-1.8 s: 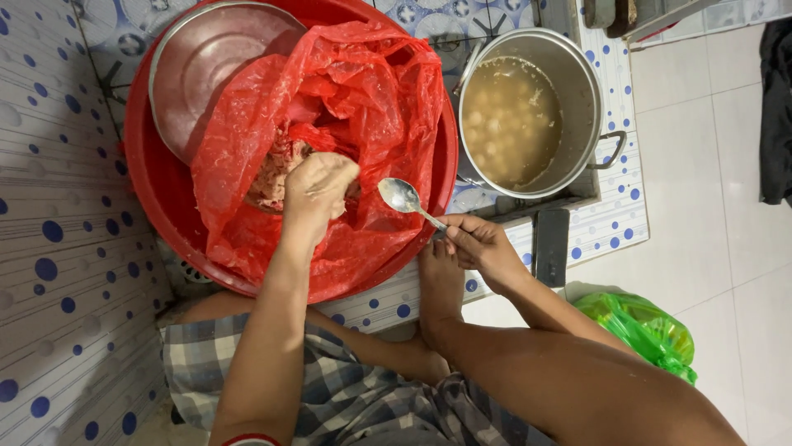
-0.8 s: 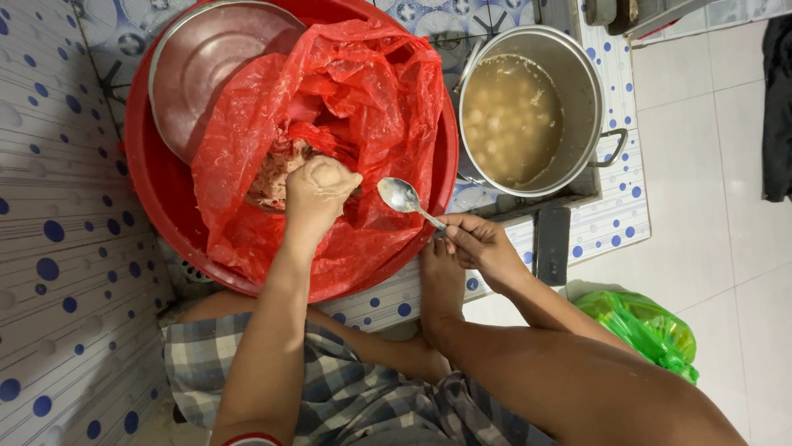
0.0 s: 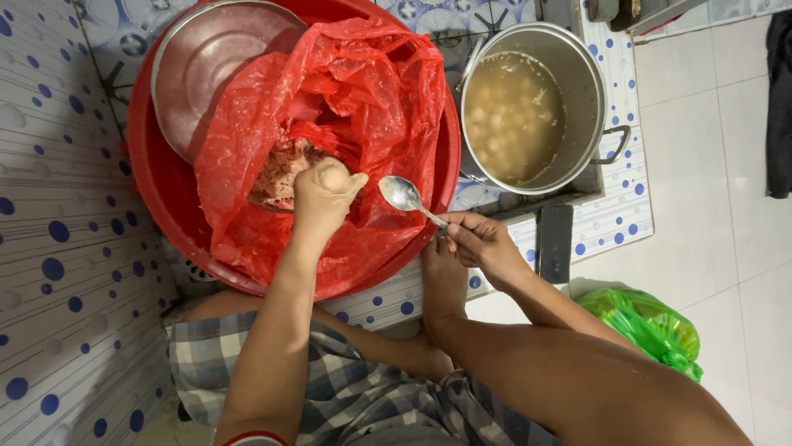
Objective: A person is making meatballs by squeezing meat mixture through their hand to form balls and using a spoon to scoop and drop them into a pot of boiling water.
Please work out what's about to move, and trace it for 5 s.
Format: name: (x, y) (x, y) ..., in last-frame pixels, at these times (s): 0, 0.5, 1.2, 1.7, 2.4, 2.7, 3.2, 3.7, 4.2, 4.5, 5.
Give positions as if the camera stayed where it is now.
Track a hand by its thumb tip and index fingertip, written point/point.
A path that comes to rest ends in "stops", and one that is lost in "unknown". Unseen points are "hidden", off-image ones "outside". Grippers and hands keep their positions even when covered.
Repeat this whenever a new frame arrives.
metal spoon: (417, 206) (419, 172) (384, 186) (425, 179) (500, 142) (517, 125) (498, 150) (563, 125) (513, 133) (525, 133) (525, 141)
ground meat mixture: (285, 173) (285, 173) (285, 173) (285, 173) (303, 165) (306, 163) (304, 165) (303, 170) (279, 176) (283, 178) (284, 170)
pale meatball: (333, 177) (339, 179) (349, 182) (403, 166) (462, 131) (480, 120) hidden hidden hidden hidden hidden
left hand: (365, 176)/(350, 181) (372, 177)/(364, 172) (384, 177)/(372, 187) (357, 185)/(353, 188) (351, 175)/(341, 183) (351, 181)/(339, 191) (334, 177)/(321, 188) (310, 166)/(289, 169) (326, 165)/(316, 173) (317, 135)/(309, 154) (336, 124)/(324, 129)
right hand: (452, 225)/(437, 216) (455, 200)/(443, 187) (431, 216)/(408, 197) (469, 202)/(452, 193) (522, 158)/(515, 152) (536, 147)/(528, 137) (522, 158)/(512, 153) (574, 145)/(577, 138) (534, 163)/(525, 149) (546, 162)/(538, 151) (546, 165)/(539, 157)

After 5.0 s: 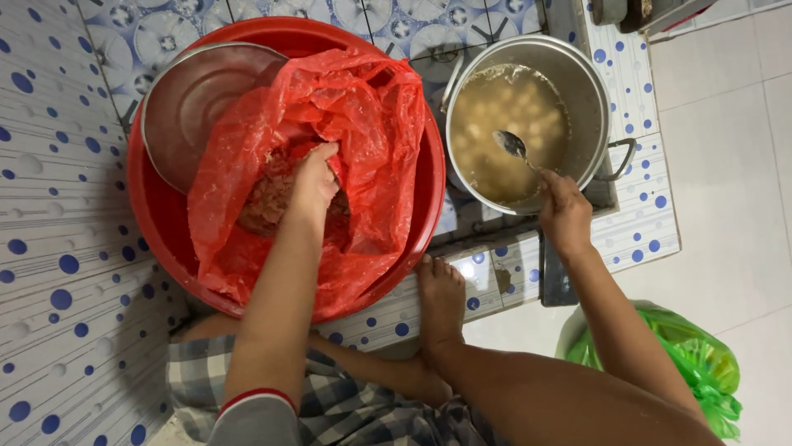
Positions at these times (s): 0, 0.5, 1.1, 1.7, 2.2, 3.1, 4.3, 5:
metal spoon: (525, 157) (493, 168) (420, 225) (410, 208) (385, 218) (423, 174) (440, 210) (433, 207)
red plastic bag: (309, 173) (311, 155) (318, 159) (313, 163) (322, 165) (327, 164) (317, 161) (287, 166)
ground meat mixture: (280, 195) (279, 182) (284, 188) (296, 184) (317, 190) (317, 195) (304, 179) (276, 179)
left hand: (337, 145)/(325, 150) (357, 106)/(357, 120) (361, 127)/(361, 129) (355, 195)/(349, 201) (411, 244)/(402, 224) (350, 199)/(351, 189) (374, 187)/(363, 184) (328, 229)/(318, 231)
right hand: (548, 182)/(541, 173) (524, 198)/(510, 190) (442, 234)/(435, 232) (471, 228)/(448, 219) (430, 237)/(408, 227) (448, 194)/(439, 187) (486, 230)/(461, 217) (485, 233)/(458, 222)

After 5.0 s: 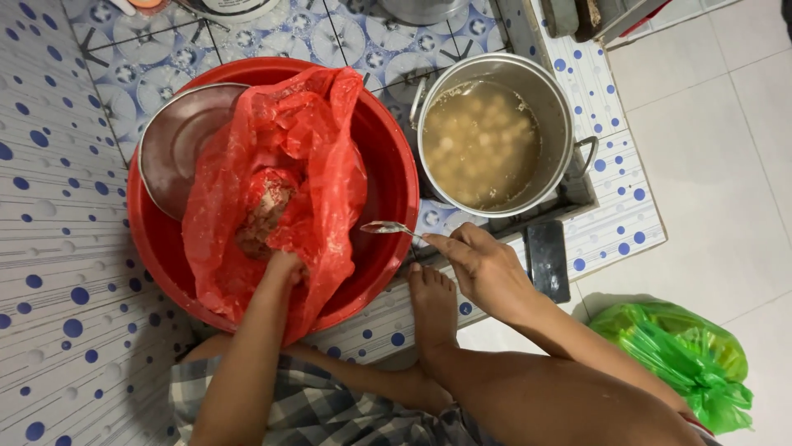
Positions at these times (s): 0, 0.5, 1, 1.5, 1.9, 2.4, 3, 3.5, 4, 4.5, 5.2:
metal spoon: (405, 229) (390, 220) (349, 317) (349, 251) (347, 279) (399, 250) (402, 251) (403, 241) (404, 239) (404, 239) (392, 228)
red plastic bag: (275, 201) (303, 201) (293, 217) (297, 220) (299, 218) (311, 212) stops
ground meat mixture: (265, 214) (277, 221) (283, 224) (281, 230) (277, 232) (279, 233) (289, 236) (286, 238) (286, 238) (289, 239) (299, 241)
left hand: (319, 258)/(310, 260) (316, 216)/(324, 221) (292, 200)/(281, 197) (322, 213)/(303, 207) (293, 209)/(286, 200) (287, 193)/(292, 212) (320, 206)/(307, 214) (317, 212)/(300, 202) (304, 212)/(298, 198) (313, 214)/(302, 217) (330, 213)/(314, 216)
right hand: (456, 250)/(429, 241) (440, 236)/(415, 228) (380, 305)/(364, 313) (402, 264)/(369, 253) (393, 286)/(362, 280) (439, 272)/(425, 260) (444, 267)/(430, 255) (442, 264)/(427, 256) (442, 261)/(428, 254) (442, 260)/(430, 253) (432, 249)/(417, 245)

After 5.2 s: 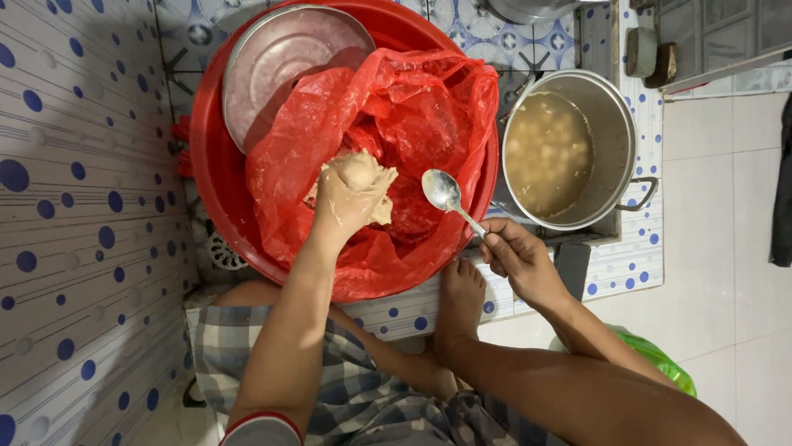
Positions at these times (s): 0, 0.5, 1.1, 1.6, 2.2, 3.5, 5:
metal spoon: (457, 207) (455, 186) (420, 191) (419, 213) (549, 180) (453, 222) (456, 230)
ground meat mixture: (360, 197) (358, 195) (357, 202) (347, 177) (351, 177) (362, 184) (362, 190)
pale meatball: (358, 175) (364, 181) (372, 190) (390, 204) (529, 174) hidden hidden
left hand: (400, 176)/(381, 175) (407, 185)/(394, 167) (415, 201)/(399, 202) (391, 190)/(389, 194) (389, 183)/(373, 199) (406, 175)/(394, 169) (386, 174)/(385, 190)
right hand: (492, 237)/(478, 229) (493, 219)/(480, 208) (455, 219)/(450, 209) (458, 230)/(446, 233) (565, 205)/(559, 199) (483, 243)/(470, 236) (485, 250)/(471, 245)

